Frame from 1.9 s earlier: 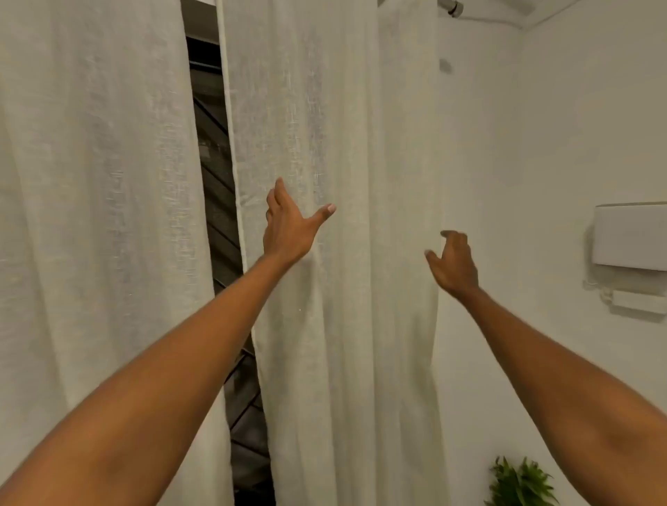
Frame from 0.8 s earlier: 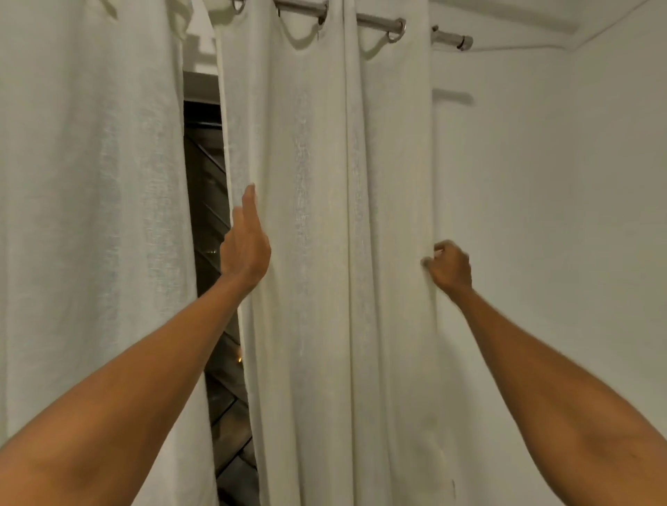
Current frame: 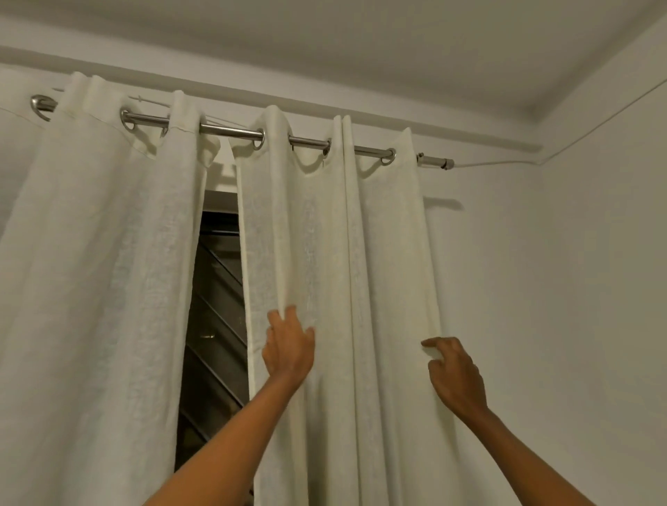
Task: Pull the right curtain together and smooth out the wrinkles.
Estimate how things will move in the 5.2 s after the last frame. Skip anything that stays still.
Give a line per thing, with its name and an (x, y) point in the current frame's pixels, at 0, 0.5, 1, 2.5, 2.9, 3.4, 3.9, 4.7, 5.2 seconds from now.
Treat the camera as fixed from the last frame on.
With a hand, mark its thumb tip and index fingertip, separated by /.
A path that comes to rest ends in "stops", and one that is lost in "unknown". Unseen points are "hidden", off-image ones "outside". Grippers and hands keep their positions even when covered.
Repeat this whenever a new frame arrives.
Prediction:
cream eyelet curtain panel: (346, 360) (359, 345) (385, 338) (323, 318) (322, 333) (326, 385) (328, 403) outside outside
left hand: (307, 322)/(291, 304) (345, 284)/(341, 253) (341, 283)/(347, 263) (310, 232)/(305, 204) (323, 267)/(322, 256) (328, 336)/(307, 345) (302, 369)/(296, 374) (323, 470)/(321, 486) (350, 473)/(334, 476)
right hand: (436, 362)/(424, 340) (407, 336)/(401, 315) (421, 330)/(415, 310) (311, 222)/(307, 209) (317, 254)/(312, 244) (347, 333)/(348, 330) (352, 369)/(359, 382) (338, 454)/(343, 464) (357, 486)/(347, 487)

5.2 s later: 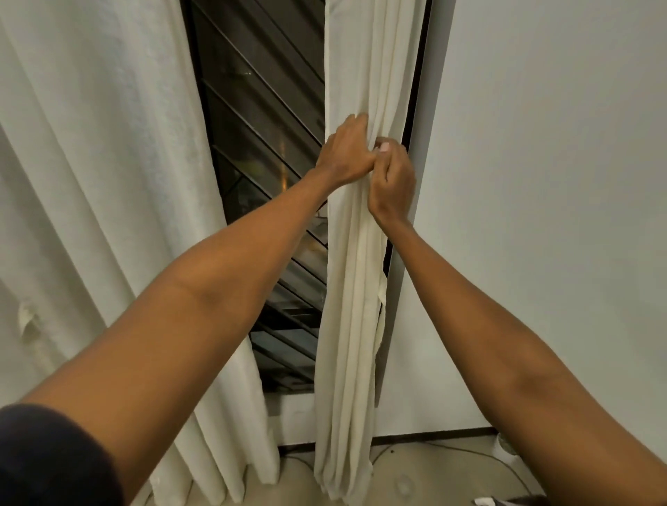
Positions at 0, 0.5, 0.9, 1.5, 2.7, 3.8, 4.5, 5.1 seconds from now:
cream eyelet curtain panel: (356, 214) (361, 199) (354, 232) (360, 248) (363, 324) (356, 232) (355, 251) (348, 266)
left hand: (380, 141)/(364, 145) (356, 146)/(355, 77) (352, 161)/(371, 101) (345, 186)/(336, 134) (365, 274)/(361, 268) (354, 213)/(350, 217) (305, 341)/(298, 348) (364, 341)/(339, 336)
right hand: (386, 150)/(375, 154) (347, 213)/(356, 210) (342, 279)/(353, 273) (355, 306)/(372, 289) outside/(366, 503) (338, 166)/(369, 150) (387, 178)/(403, 151) (373, 207)/(379, 193)

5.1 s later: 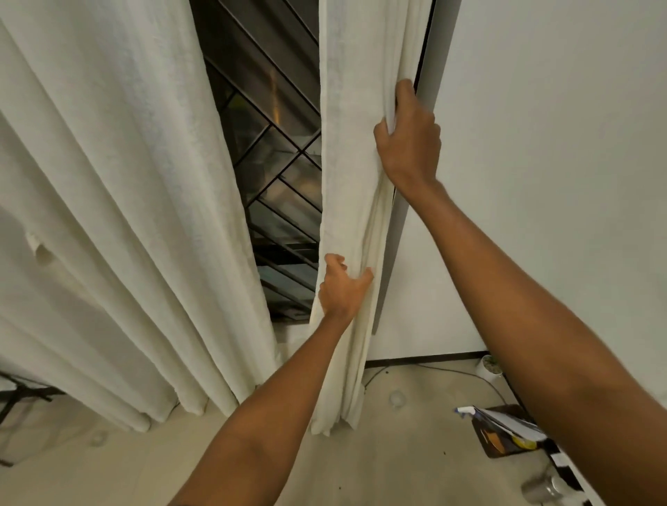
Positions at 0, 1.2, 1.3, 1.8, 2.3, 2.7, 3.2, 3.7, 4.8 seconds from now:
cream eyelet curtain panel: (356, 188) outside outside outside outside (389, 16) (365, 136) (359, 164) (371, 200)
left hand: (371, 267)/(346, 262) outside outside outside outside (373, 72)/(383, 81) (364, 214)/(355, 219) (356, 250)/(356, 254) (359, 369)/(358, 360)
right hand: (388, 116)/(396, 100) outside outside outside outside (409, 62)/(404, 70) (355, 166)/(364, 179) (347, 185)/(363, 203) (358, 243)/(364, 243)

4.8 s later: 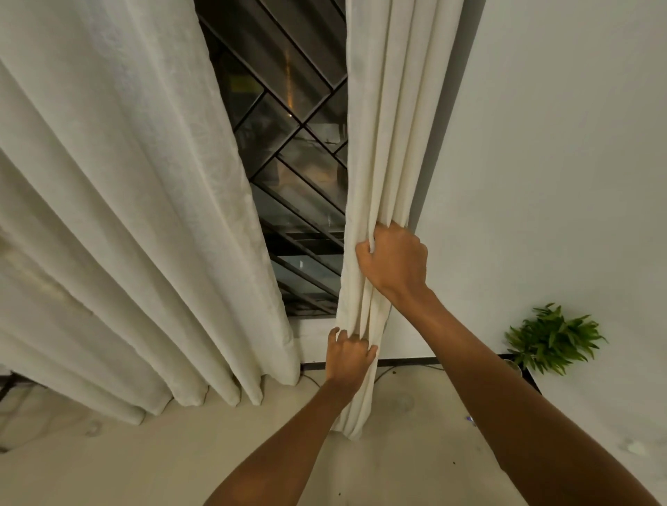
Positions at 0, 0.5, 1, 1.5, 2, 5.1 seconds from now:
cream eyelet curtain panel: (382, 183) (367, 222) (362, 246) (361, 244) (356, 314) (374, 170)
left hand: (362, 382)/(361, 371) (367, 328)/(361, 337) (372, 336)/(363, 338) (378, 379)/(360, 375) (360, 390)/(352, 388) (379, 95)/(348, 49)
right hand: (365, 234)/(372, 235) (350, 247)/(357, 248) (343, 274)/(352, 269) (340, 274)/(347, 273) (362, 296)/(367, 282) (345, 282)/(358, 300)

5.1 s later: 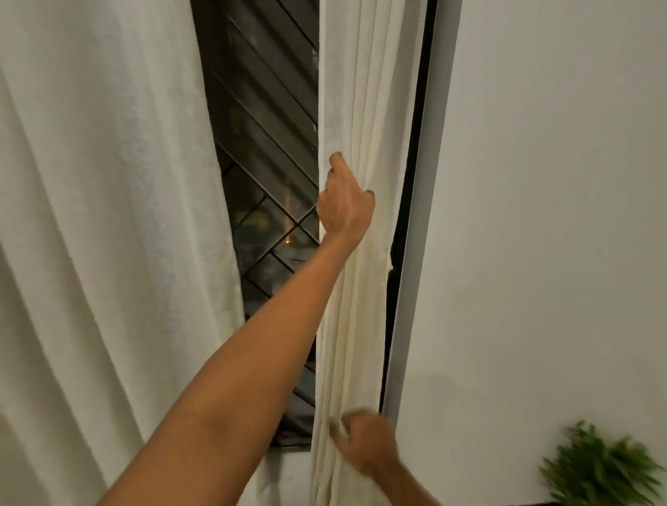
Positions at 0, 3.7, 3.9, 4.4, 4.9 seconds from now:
cream eyelet curtain panel: (365, 250) (390, 78) (382, 84) (369, 70) (395, 83)
cream fabric tieback strap: hidden (340, 287) (303, 290) (298, 284) (314, 316)
left hand: (365, 186)/(338, 152) (372, 250)/(367, 243) (357, 254)/(355, 252) (322, 260)/(322, 256) (321, 293)/(327, 292)
right hand: (339, 376)/(356, 403) (376, 231)/(371, 236) (376, 229)/(370, 237) (412, 154)/(386, 164) (425, 205)/(412, 225)

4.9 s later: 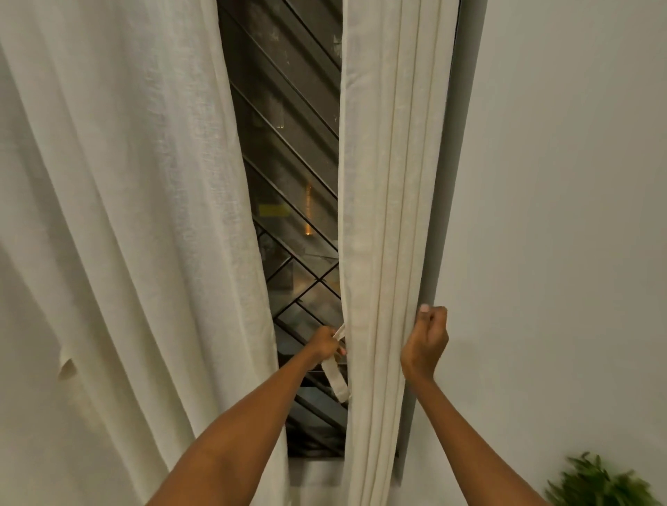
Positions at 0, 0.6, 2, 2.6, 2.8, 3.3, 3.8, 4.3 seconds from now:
cream fabric tieback strap: (333, 373) (347, 388) (398, 382) (388, 384) (388, 385) (391, 381) (391, 385) (328, 365)
left hand: (339, 353)/(345, 351) (356, 362)/(359, 365) (373, 344)/(372, 333) (361, 331)/(363, 335) (368, 324)/(372, 332) (364, 325)/(364, 327) (360, 324)/(364, 326) (366, 311)/(366, 313)
right hand: (426, 307)/(416, 320) (346, 388)/(352, 381) (429, 362)/(433, 370) (430, 374)/(410, 369) (419, 366)/(405, 347) (422, 363)/(421, 359) (426, 378)/(421, 381) (399, 316)/(393, 321)

